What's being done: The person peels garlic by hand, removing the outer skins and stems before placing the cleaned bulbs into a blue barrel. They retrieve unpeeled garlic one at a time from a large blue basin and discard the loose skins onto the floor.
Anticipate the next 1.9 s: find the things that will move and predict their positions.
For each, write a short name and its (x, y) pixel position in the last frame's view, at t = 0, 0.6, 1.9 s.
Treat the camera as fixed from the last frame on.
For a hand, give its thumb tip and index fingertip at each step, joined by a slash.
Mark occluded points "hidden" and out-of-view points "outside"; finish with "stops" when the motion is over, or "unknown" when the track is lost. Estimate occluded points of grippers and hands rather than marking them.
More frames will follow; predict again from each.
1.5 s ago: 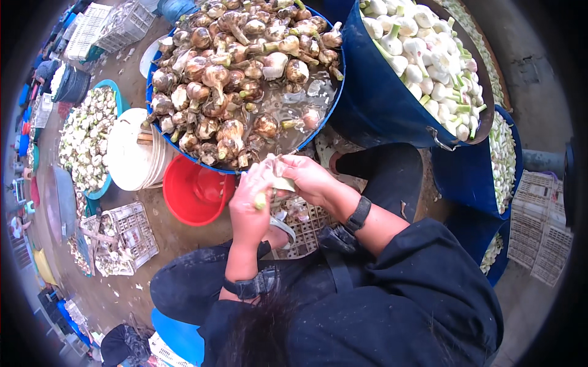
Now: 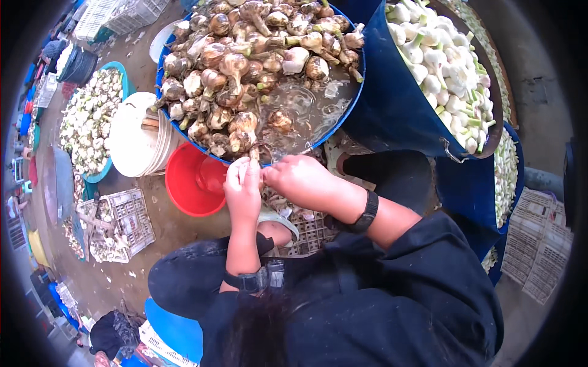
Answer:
white garlic bulb: (252, 176) (282, 182) (459, 62)
left hand: (248, 160)/(243, 154) (287, 188)/(284, 158) (288, 191)/(281, 178)
right hand: (277, 182)/(276, 175) (284, 162)/(284, 169) (338, 68)/(307, 69)

